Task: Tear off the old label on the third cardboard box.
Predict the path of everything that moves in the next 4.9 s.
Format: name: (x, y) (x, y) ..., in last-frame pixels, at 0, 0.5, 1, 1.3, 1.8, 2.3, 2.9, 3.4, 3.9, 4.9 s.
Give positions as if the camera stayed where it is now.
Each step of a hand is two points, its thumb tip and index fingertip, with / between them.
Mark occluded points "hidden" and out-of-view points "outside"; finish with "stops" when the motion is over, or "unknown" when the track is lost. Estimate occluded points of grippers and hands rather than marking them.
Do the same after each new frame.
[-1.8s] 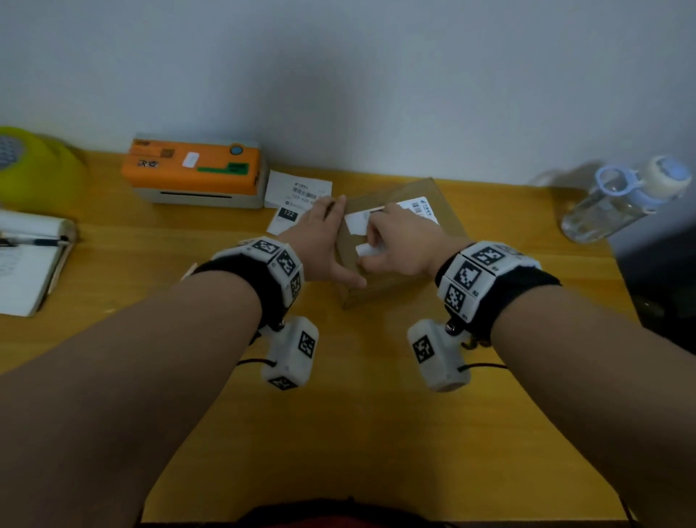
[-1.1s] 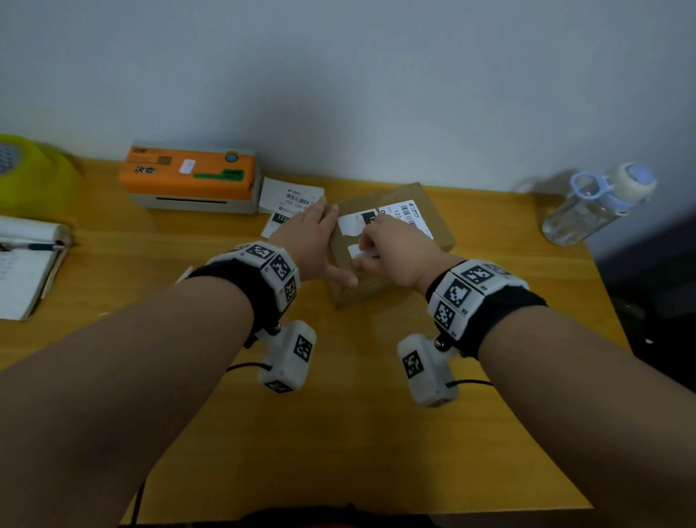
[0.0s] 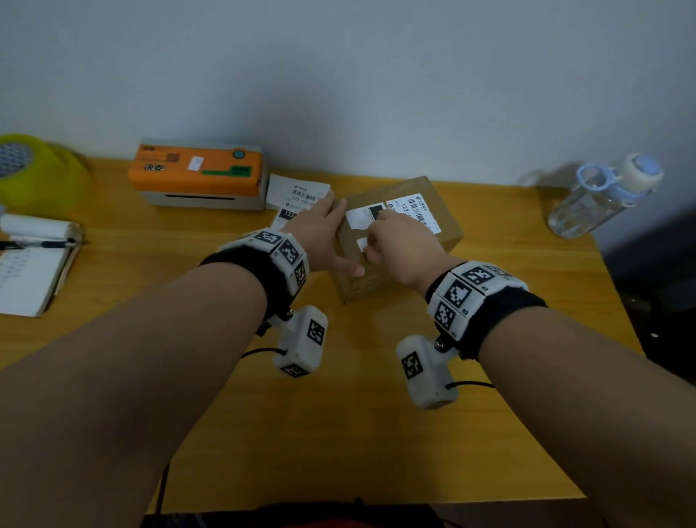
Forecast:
torn strip of label: hidden hidden hidden hidden hidden hidden (383, 231) (405, 227) (433, 222) (437, 167)
right hand: (363, 243)/(369, 238) (362, 244)/(367, 242) (379, 239)/(385, 241) (361, 242)/(366, 242) (363, 249)/(366, 246) (360, 248)/(369, 242) (392, 220)/(397, 232) (423, 218)/(422, 226) (464, 214)/(461, 221) (455, 164)/(453, 168)

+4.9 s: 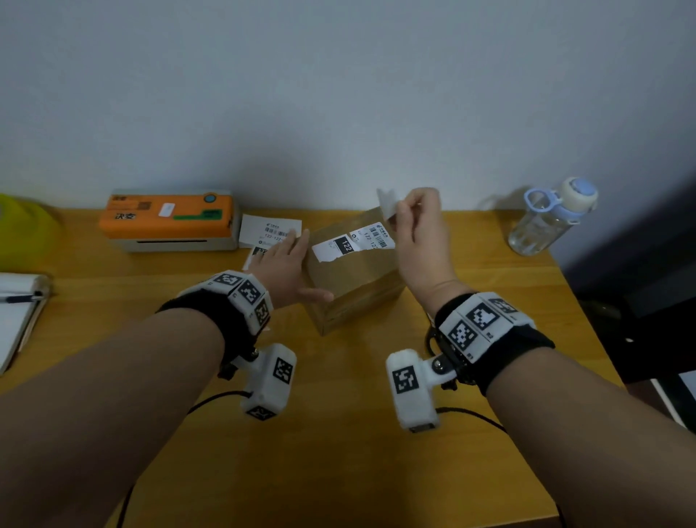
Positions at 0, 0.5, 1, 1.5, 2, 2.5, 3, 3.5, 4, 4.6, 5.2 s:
torn old shipping label: (353, 242) (353, 242) (353, 242) (353, 242) (352, 240) (333, 245) (332, 248) stops
torn strip of label: (388, 204) (231, 306) (238, 327) hidden hidden hidden hidden hidden hidden hidden hidden
left hand: (335, 296)/(306, 231) (234, 288)/(231, 295) (230, 321)/(228, 320) (237, 291)/(235, 290) (332, 268)/(299, 231) (321, 273)/(304, 222) (322, 275)/(307, 224) (320, 267)/(310, 227) stops
right hand: (404, 200)/(403, 204) (237, 308)/(237, 304) (270, 322)/(265, 313) (271, 281)/(263, 278) (336, 261)/(318, 236) (322, 254)/(313, 232) (330, 246)/(314, 241) (316, 237)/(311, 235) (323, 242)/(313, 237) (318, 242)/(316, 243) (327, 248)/(326, 248)

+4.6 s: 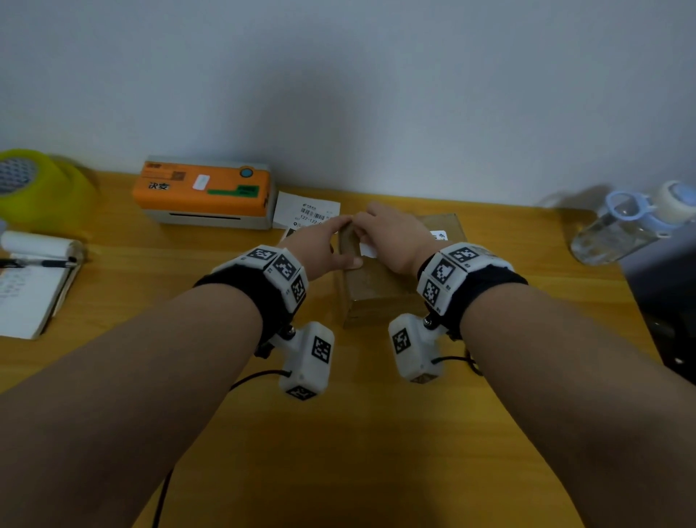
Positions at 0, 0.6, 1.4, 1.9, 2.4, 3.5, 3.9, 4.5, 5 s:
brown cardboard box: (398, 270) (400, 270) (403, 271) (409, 272) (415, 266) (408, 276) (426, 274) stops
torn old shipping label: (372, 248) (377, 251) (431, 251) (448, 252) (460, 242) (450, 278) (450, 278) (428, 279) (425, 274)
left hand: (361, 261)/(350, 213) (362, 261)/(350, 214) (363, 261)/(350, 215) (368, 259)/(361, 200) (416, 278)/(400, 228) (397, 269)/(362, 198) (424, 303)/(394, 247) (409, 301)/(371, 257) (410, 299)/(369, 235)
right hand: (362, 235)/(359, 236) (372, 243)/(370, 243) (435, 237)/(428, 239) (467, 229)/(459, 230) (493, 220)/(486, 224) (449, 281)/(457, 237) (443, 287)/(471, 241) (420, 293)/(425, 276) (430, 278)/(424, 264)

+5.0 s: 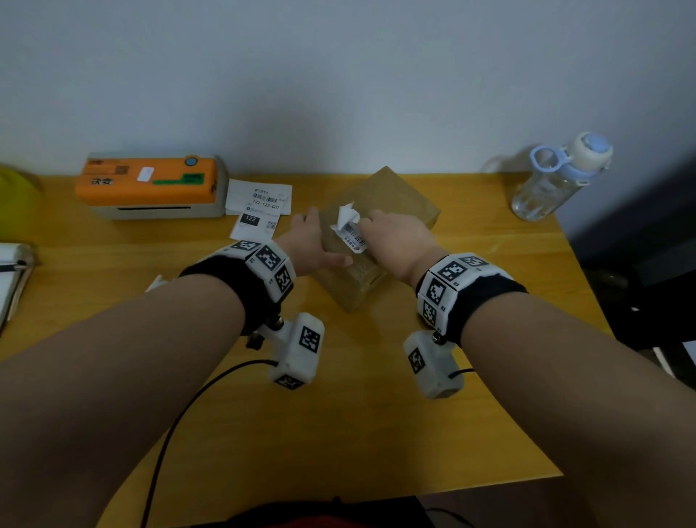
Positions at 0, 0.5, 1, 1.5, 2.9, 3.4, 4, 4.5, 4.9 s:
torn old shipping label: (349, 229) (369, 232) (373, 229) (364, 224) (344, 207) (339, 205) (347, 208) (361, 212) (363, 204)
left hand: (351, 260)/(311, 207) (364, 247)/(362, 236) (357, 249)/(353, 247) (353, 224)/(346, 223) (339, 243)/(316, 198) (341, 243)/(317, 198) (339, 244)/(316, 196) (345, 245)/(319, 198) (360, 247)/(334, 202)
right hand: (366, 239)/(362, 227) (359, 260)/(368, 229) (364, 272)/(373, 225) (359, 263)/(371, 222) (358, 212)/(362, 217) (334, 215)/(337, 187) (344, 208)/(352, 210) (359, 204)/(367, 201) (357, 212)/(372, 210)

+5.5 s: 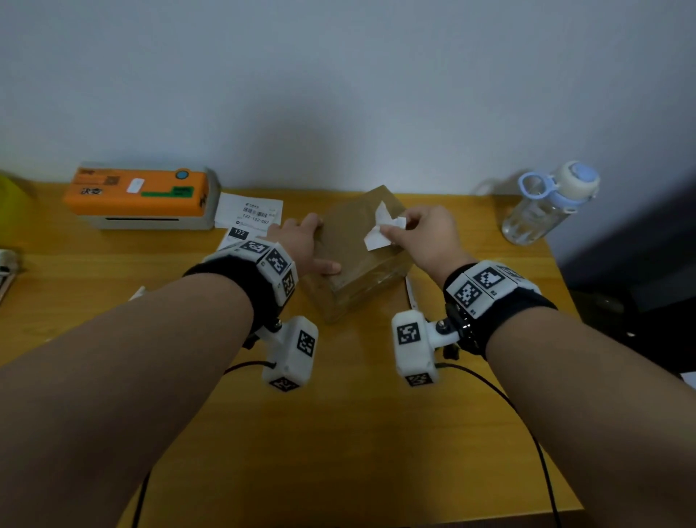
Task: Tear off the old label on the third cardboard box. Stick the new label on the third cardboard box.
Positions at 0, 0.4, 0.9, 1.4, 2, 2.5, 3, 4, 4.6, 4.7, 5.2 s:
torn old shipping label: (384, 228) (412, 189) (192, 295) (183, 292) hidden hidden hidden hidden hidden hidden hidden
new white shipping label: (249, 222) (249, 222) (249, 222) (249, 222) (250, 228) (255, 230) (260, 199) (342, 225) (325, 207) (302, 209) (302, 221)
left hand: (340, 267)/(318, 221) (348, 256)/(325, 229) (201, 287)/(194, 270) (197, 306)/(190, 301) (229, 245)/(207, 242) (229, 241)/(225, 240) (224, 214)/(235, 224) (280, 179)/(282, 191) (303, 184)/(306, 194) (306, 183)/(311, 190) (305, 183)/(314, 189)
right hand: (379, 226)/(402, 240) (407, 188)/(411, 180) (206, 310)/(199, 304) (235, 307)/(228, 278) (254, 263)/(252, 236) (271, 256)/(274, 235) (266, 172)/(273, 157) (328, 171)/(327, 181) (321, 184)/(323, 174) (313, 187)/(306, 187) (318, 186)/(309, 184)

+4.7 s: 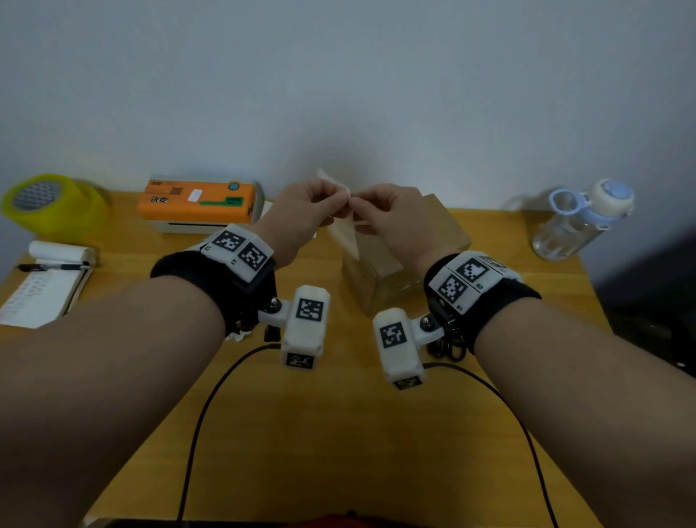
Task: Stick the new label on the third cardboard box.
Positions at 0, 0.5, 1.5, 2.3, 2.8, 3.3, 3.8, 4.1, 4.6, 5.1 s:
new white shipping label: (341, 218) (340, 228) (332, 243) (325, 249) (322, 252) (331, 251) (344, 227) (349, 233) (342, 239) (337, 238)
left hand: (347, 194)/(351, 201) (347, 195)/(354, 200) (342, 200)/(346, 210) (339, 204)/(341, 215) (340, 209)/(340, 215) (340, 208)/(339, 214) (318, 212)/(321, 219) (350, 207)/(346, 216) (339, 218)/(337, 224) (350, 208)/(347, 220)
right hand: (353, 199)/(347, 198) (358, 197)/(349, 196) (350, 205)/(342, 205) (345, 207)/(341, 206) (340, 213)/(337, 209) (345, 206)/(339, 210) (382, 195)/(375, 202) (350, 207)/(347, 213) (367, 202)/(351, 211) (348, 211)/(344, 213)

